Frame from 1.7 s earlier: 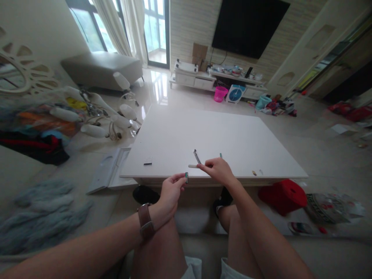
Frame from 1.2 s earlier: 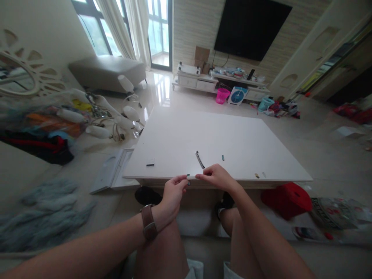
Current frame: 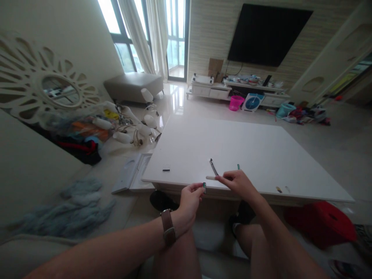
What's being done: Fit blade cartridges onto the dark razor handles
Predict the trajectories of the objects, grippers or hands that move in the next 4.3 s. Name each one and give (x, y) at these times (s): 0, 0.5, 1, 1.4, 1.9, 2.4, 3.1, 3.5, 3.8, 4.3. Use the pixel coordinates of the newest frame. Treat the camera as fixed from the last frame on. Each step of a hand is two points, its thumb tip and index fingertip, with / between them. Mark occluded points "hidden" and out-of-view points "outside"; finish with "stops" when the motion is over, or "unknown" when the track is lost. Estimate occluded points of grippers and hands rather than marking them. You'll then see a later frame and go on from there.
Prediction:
white toothbrush: (215, 178) (214, 179) (212, 187) (215, 179) (214, 185) (219, 175) (215, 187) (217, 178) (216, 179) (217, 176)

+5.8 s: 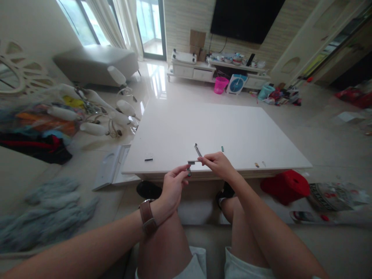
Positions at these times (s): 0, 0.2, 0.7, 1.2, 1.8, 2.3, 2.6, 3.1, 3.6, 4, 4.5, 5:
white toothbrush: (198, 161) (198, 162) (198, 161) (197, 161) (196, 162) (194, 164) (195, 164) (199, 165) (200, 160) (199, 161) (196, 170) (194, 166)
left hand: (191, 171)/(191, 166) (192, 172)/(191, 167) (192, 172)/(191, 166) (192, 172)/(191, 166) (193, 173)/(192, 167) (195, 175)/(195, 169) (195, 174)/(195, 169) (192, 173)/(190, 170) (192, 173)/(183, 171) stops
right hand: (198, 158)/(203, 168) (198, 158)/(203, 168) (198, 158)/(204, 167) (197, 159)/(205, 169) (195, 160)/(203, 170) (193, 162)/(200, 172) (195, 162)/(202, 171) (199, 164)/(206, 170) (199, 161)/(208, 167) (198, 161)/(206, 168) (197, 167)/(207, 173) (196, 165)/(206, 172)

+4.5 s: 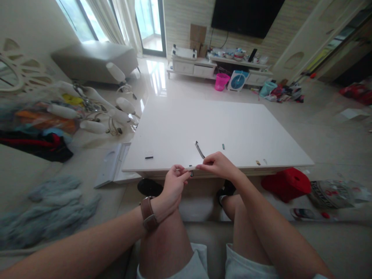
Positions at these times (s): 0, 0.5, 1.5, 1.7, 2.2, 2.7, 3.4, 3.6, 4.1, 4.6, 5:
white toothbrush: (196, 167) (195, 164) (193, 168) (202, 155) (198, 162) (197, 165) (194, 164) (202, 153) (202, 151) (196, 151) (193, 147)
green and black razor cartridge: (191, 171) (191, 171) (192, 171) (191, 170) (192, 170) (191, 172) (192, 171) (192, 170) (177, 150) (181, 151) (179, 148)
left hand: (193, 171)/(183, 169) (193, 171)/(183, 169) (193, 172)/(183, 169) (193, 171)/(183, 169) (194, 170)/(183, 169) (193, 171)/(183, 170) (194, 171)/(183, 169) (194, 171)/(183, 169) (180, 153)/(170, 151) (182, 152)/(173, 146) (179, 150)/(170, 142)
right hand: (198, 164)/(208, 170) (197, 163)/(207, 169) (194, 166)/(206, 172) (202, 151)/(205, 165) (198, 161)/(208, 169) (198, 163)/(209, 169) (195, 162)/(205, 171) (203, 149)/(206, 162) (203, 150)/(208, 160) (197, 150)/(201, 159) (192, 147)/(195, 154)

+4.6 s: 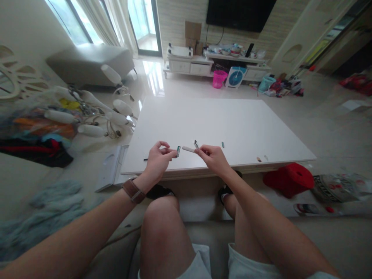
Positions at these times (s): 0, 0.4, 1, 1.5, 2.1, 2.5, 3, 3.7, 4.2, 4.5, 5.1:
white toothbrush: (194, 151) (191, 147) (186, 149) (193, 145) (196, 144) (194, 145) (191, 151) (189, 160) (193, 150) (192, 155) (199, 141)
right hand: (195, 150)/(199, 159) (190, 147)/(193, 154) (188, 149)/(191, 156) (193, 142)/(193, 152) (197, 140)/(196, 153) (195, 142)/(195, 155) (192, 147)/(201, 157) (189, 156)/(200, 163) (193, 149)/(200, 159) (192, 152)/(201, 161) (200, 140)/(199, 151)

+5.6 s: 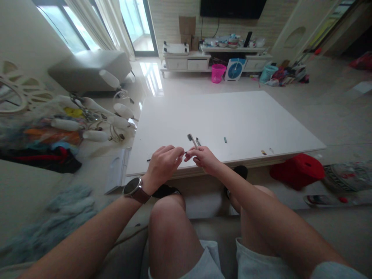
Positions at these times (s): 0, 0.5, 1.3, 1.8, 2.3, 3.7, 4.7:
white toothbrush: (195, 144) (197, 146) (186, 150) (188, 150) (191, 145) (185, 151) (194, 150)
green and black razor cartridge: (184, 153) (183, 148) (176, 148) (177, 149) (177, 149) (174, 148) (171, 144)
left hand: (183, 157)/(183, 158) (185, 151)/(181, 149) (180, 147)/(179, 145) (180, 148)/(179, 146) (179, 148)/(180, 146) (177, 148)/(176, 145) (174, 142)/(173, 142)
right hand: (187, 153)/(188, 156) (186, 152)/(186, 153) (185, 149)/(184, 157) (187, 149)/(193, 157) (190, 146)/(194, 154) (185, 151)/(189, 160) (197, 152)/(195, 153)

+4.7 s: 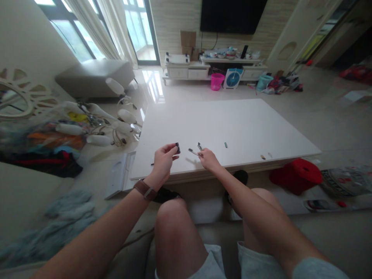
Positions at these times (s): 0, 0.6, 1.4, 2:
white toothbrush: (197, 154) (187, 153) (187, 159) (187, 159)
green and black razor cartridge: (177, 148) (175, 144) (185, 151) (184, 150)
left hand: (180, 146)/(178, 146) (176, 143)/(175, 142) (186, 150)/(182, 151) (185, 146)/(185, 150)
right hand: (199, 156)/(197, 157) (188, 155)/(188, 155) (189, 150)/(188, 150) (186, 152)/(186, 151)

